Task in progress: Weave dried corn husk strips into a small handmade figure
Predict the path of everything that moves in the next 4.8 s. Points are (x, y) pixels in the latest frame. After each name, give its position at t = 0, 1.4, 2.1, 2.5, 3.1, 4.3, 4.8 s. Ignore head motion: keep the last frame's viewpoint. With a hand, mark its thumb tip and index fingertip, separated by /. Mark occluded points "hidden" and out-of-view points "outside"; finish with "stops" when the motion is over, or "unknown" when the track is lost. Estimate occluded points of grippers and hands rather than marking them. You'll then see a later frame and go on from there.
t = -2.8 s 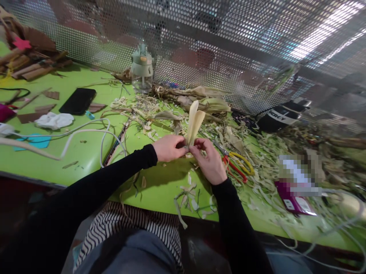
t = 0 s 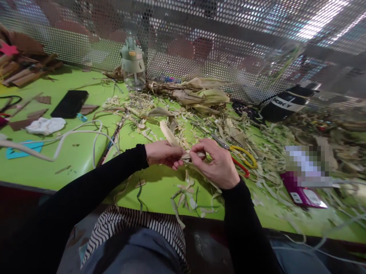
woven corn husk strips: (185, 155) (187, 151) (188, 152) (189, 151) (188, 151) (183, 134) (185, 139)
left hand: (187, 154)/(186, 158) (186, 160)/(188, 162) (186, 158)/(189, 159) (187, 155)/(190, 156) (188, 155)/(193, 155) (182, 137)/(187, 132) (192, 145)/(186, 145)
right hand: (191, 151)/(192, 156) (191, 156)/(191, 161) (191, 152)/(190, 150) (193, 149)/(193, 148) (192, 150)/(189, 145) (188, 139)/(186, 151) (201, 137)/(196, 147)

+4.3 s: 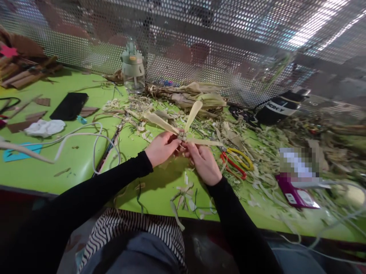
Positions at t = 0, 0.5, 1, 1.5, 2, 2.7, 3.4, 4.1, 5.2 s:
woven corn husk strips: (182, 137) (184, 142) (196, 152) (191, 142) (193, 143) (189, 135) (186, 140) (191, 148) (190, 153)
left hand: (181, 140)/(186, 135) (191, 148)/(185, 148) (197, 158)/(187, 163) (190, 143)/(186, 142) (190, 144)/(186, 147) (187, 133)/(182, 138) (191, 143)/(187, 138) (191, 146)/(189, 143) (198, 163)/(190, 146)
right hand: (187, 141)/(185, 154) (200, 140)/(195, 149) (199, 142)/(198, 144) (186, 148)/(187, 141) (192, 144)/(191, 143) (193, 144)/(194, 140) (187, 148)/(187, 149) (194, 164)/(193, 165) (191, 150)/(184, 147)

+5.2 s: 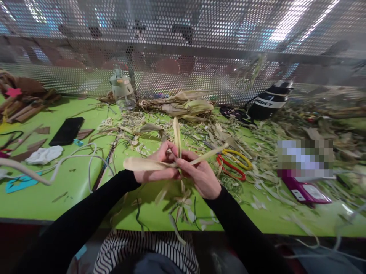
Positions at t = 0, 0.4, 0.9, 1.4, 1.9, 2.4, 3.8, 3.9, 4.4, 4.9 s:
woven corn husk strips: (177, 162) (178, 150) (179, 156) (181, 156) (181, 161) (182, 160) (176, 152) (177, 152) (178, 154) (180, 156)
left hand: (184, 171)/(176, 155) (177, 153)/(173, 152) (175, 155)/(173, 162) (183, 161)/(178, 154) (185, 166)/(182, 164) (187, 165)/(180, 173) (179, 153)/(177, 152) (180, 155)/(179, 154) (179, 157)/(179, 155) (183, 161)/(178, 154)
right hand: (177, 159)/(172, 156) (180, 155)/(179, 149) (176, 161)/(179, 165) (181, 152)/(183, 154) (181, 153)/(186, 158) (181, 155)/(187, 160) (180, 156)/(181, 152) (180, 156)/(180, 154) (181, 156)/(178, 153) (184, 153)/(181, 148)

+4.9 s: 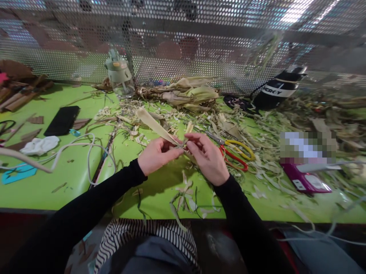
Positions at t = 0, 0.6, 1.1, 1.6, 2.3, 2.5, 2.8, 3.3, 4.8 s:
woven corn husk strips: (183, 146) (180, 148) (178, 152) (178, 148) (181, 146) (182, 146) (178, 145) (175, 141) (182, 143)
left hand: (187, 151)/(181, 144) (184, 152)/(178, 146) (181, 147)/(181, 149) (177, 141)/(181, 143) (184, 151)/(181, 148) (184, 148)/(179, 146) (176, 144)/(176, 142) (170, 139)/(179, 134) (181, 140)/(181, 139)
right hand: (187, 143)/(184, 138) (184, 148)/(181, 150) (183, 150)/(182, 153) (182, 150)/(180, 145) (187, 147)/(185, 148) (185, 147)/(184, 147) (179, 147)/(181, 146) (172, 155)/(169, 148) (185, 140)/(185, 145)

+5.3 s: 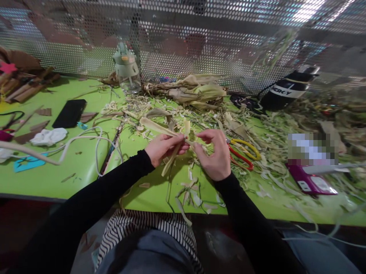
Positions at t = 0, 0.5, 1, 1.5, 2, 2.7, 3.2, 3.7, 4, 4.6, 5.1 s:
woven corn husk strips: (186, 139) (184, 143) (183, 142) (180, 132) (184, 135) (184, 137) (185, 142) (188, 144) (184, 137) (184, 148) (189, 148)
left hand: (184, 136)/(188, 139) (188, 139)/(186, 138) (181, 136)/(187, 136) (183, 132)/(181, 129) (182, 136)/(183, 132) (183, 138)/(184, 134) (186, 142)/(186, 137) (190, 148)/(188, 142) (185, 140)/(181, 135) (187, 155)/(183, 153) (193, 152)/(188, 151)
right hand: (192, 143)/(192, 135) (181, 159)/(171, 157) (184, 155)/(179, 153) (186, 148)/(184, 145) (186, 145)/(187, 146) (188, 142)/(188, 143) (180, 160)/(170, 158) (191, 142)/(193, 143) (186, 144)/(188, 143) (188, 146)/(190, 142) (199, 139)/(204, 128)

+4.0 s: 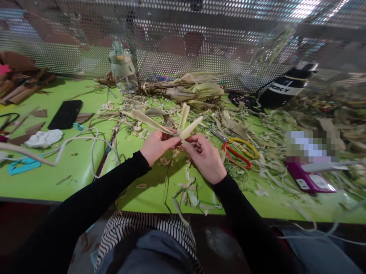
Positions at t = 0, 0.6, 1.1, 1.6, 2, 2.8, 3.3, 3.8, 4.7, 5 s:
woven corn husk strips: (180, 137) (181, 148) (185, 148) (187, 146) (184, 148) (183, 143) (176, 148) (171, 147) (181, 143) (180, 144)
left hand: (181, 139)/(178, 135) (184, 155)/(180, 153) (189, 151)/(185, 151) (188, 155)/(186, 152) (187, 151)/(183, 150) (190, 145)/(184, 149) (182, 160)/(179, 159) (181, 169)/(177, 167) (188, 151)/(186, 153) (184, 149)/(187, 152)
right hand: (183, 144)/(185, 143) (184, 146)/(187, 142) (196, 138)/(200, 128) (187, 144)/(185, 143) (193, 139)/(189, 137) (189, 146)/(182, 142) (184, 158)/(171, 153) (180, 162)/(171, 160) (186, 147)/(183, 148) (185, 145)/(182, 139)

